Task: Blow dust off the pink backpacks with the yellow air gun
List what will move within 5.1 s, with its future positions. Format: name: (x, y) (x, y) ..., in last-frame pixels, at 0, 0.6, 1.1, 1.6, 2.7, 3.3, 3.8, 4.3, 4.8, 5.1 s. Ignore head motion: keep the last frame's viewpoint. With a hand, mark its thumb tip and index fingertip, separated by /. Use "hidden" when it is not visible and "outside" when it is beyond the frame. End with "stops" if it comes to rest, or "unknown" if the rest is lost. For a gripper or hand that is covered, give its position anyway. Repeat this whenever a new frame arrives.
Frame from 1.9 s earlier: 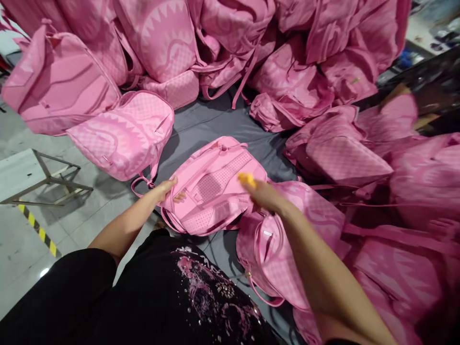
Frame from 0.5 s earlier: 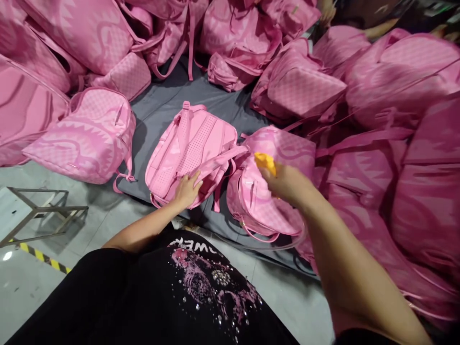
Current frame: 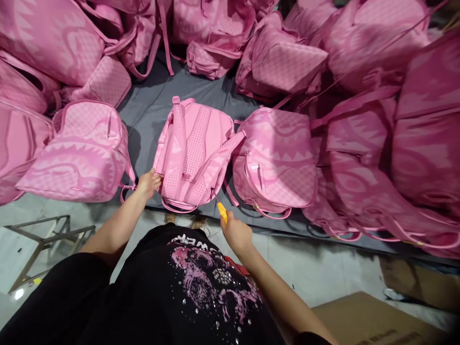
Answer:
yellow air gun: (223, 212) (215, 202) (223, 202) (225, 229) (218, 231) (204, 219) (204, 210) (203, 201) (227, 218) (230, 189)
pink shark-print backpack: (195, 155) (195, 148) (197, 145) (197, 145) (211, 121) (166, 142) (213, 155) (204, 148) (195, 155) (198, 155)
left hand: (155, 167)/(158, 169) (158, 162)/(167, 164) (167, 156)/(181, 160) (168, 153)/(182, 157) (197, 157)/(196, 148) (179, 183)/(190, 171) (216, 177)/(229, 177) (203, 145)/(205, 144) (194, 136)/(192, 141) (203, 148)/(202, 148)
right hand: (221, 216)/(226, 216) (212, 205)/(217, 203) (218, 206)/(222, 205) (218, 228)/(220, 228) (210, 231)/(211, 224) (203, 220)/(198, 225) unknown

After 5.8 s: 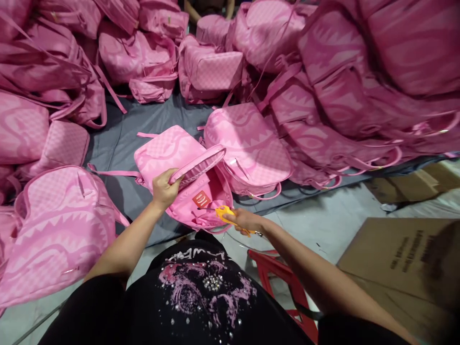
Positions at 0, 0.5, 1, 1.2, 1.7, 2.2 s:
yellow air gun: (227, 215) (263, 204) (228, 197) (240, 195) (365, 147) (314, 224)
pink shark-print backpack: (183, 175) (188, 182) (178, 189) (179, 181) (264, 103) (255, 118)
left hand: (181, 172)/(180, 171) (169, 195)/(153, 183) (159, 195)/(155, 191) (152, 189)/(150, 183) (224, 127)/(205, 117) (249, 151)/(224, 136)
right hand: (221, 214)/(228, 219) (251, 206)/(253, 204) (218, 198)/(220, 193) (227, 199)/(230, 193) (336, 153)/(344, 151) (315, 214)/(303, 209)

